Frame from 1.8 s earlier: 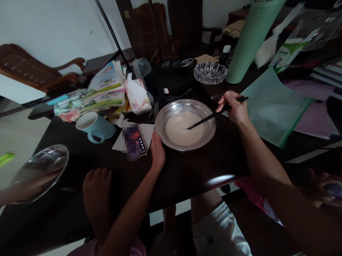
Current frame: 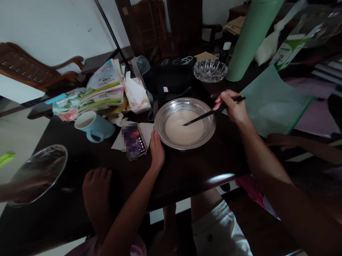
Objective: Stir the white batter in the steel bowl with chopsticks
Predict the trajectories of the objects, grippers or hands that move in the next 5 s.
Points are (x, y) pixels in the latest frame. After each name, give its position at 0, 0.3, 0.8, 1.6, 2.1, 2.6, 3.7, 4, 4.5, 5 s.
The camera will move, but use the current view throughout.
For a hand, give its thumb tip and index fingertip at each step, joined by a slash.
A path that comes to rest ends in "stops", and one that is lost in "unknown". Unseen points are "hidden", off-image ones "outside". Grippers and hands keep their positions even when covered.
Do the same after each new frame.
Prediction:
pair of black chopsticks: (213, 112) (209, 113) (216, 113) (214, 115) (206, 117) (212, 112) (213, 112) (209, 113) (213, 115) (207, 115)
right hand: (221, 93)/(215, 103) (217, 97)/(212, 105) (221, 93)/(214, 104) (220, 93)/(214, 104) (214, 98)/(210, 106) (220, 94)/(213, 104) (219, 93)/(213, 104) (216, 96)/(211, 105) (218, 94)/(212, 105) (214, 98)/(209, 106)

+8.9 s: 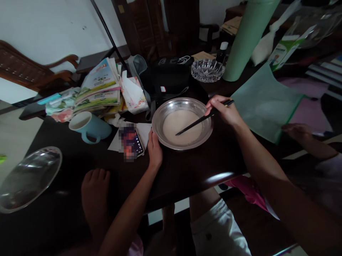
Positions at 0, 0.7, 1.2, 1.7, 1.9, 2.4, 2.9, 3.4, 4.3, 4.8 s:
pair of black chopsticks: (205, 117) (211, 116) (204, 116) (211, 111) (205, 116) (209, 113) (212, 115) (205, 115) (212, 114) (206, 116)
right hand: (211, 99)/(207, 107) (216, 95)/(210, 106) (212, 99)/(207, 107) (217, 93)/(211, 104) (212, 98)/(207, 106) (216, 94)/(210, 104) (217, 94)/(210, 105) (211, 99)/(207, 106) (217, 93)/(210, 105) (213, 97)/(208, 106)

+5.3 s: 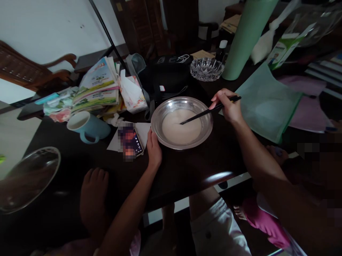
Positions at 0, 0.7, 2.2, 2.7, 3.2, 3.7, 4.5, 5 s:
pair of black chopsticks: (210, 110) (204, 112) (204, 113) (211, 111) (206, 117) (204, 113) (205, 111) (210, 113)
right hand: (218, 92)/(211, 102) (211, 96)/(207, 105) (211, 96)/(207, 105) (217, 92)/(211, 103) (212, 95)/(208, 106) (211, 96)/(208, 106) (211, 96)/(208, 105) (215, 93)/(209, 104)

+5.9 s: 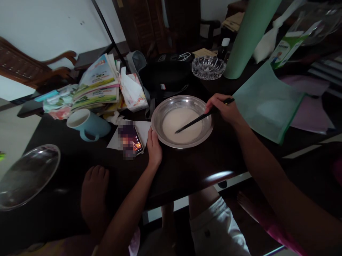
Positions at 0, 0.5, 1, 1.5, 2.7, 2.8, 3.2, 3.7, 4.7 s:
pair of black chopsticks: (205, 116) (207, 111) (213, 110) (209, 115) (205, 116) (207, 110) (208, 110) (214, 110) (210, 115)
right hand: (212, 96)/(208, 106) (213, 95)/(209, 104) (219, 90)/(212, 102) (214, 94)/(209, 105) (212, 96)/(208, 105) (213, 94)/(210, 103) (215, 93)/(211, 103) (221, 89)/(214, 102) (215, 94)/(210, 105)

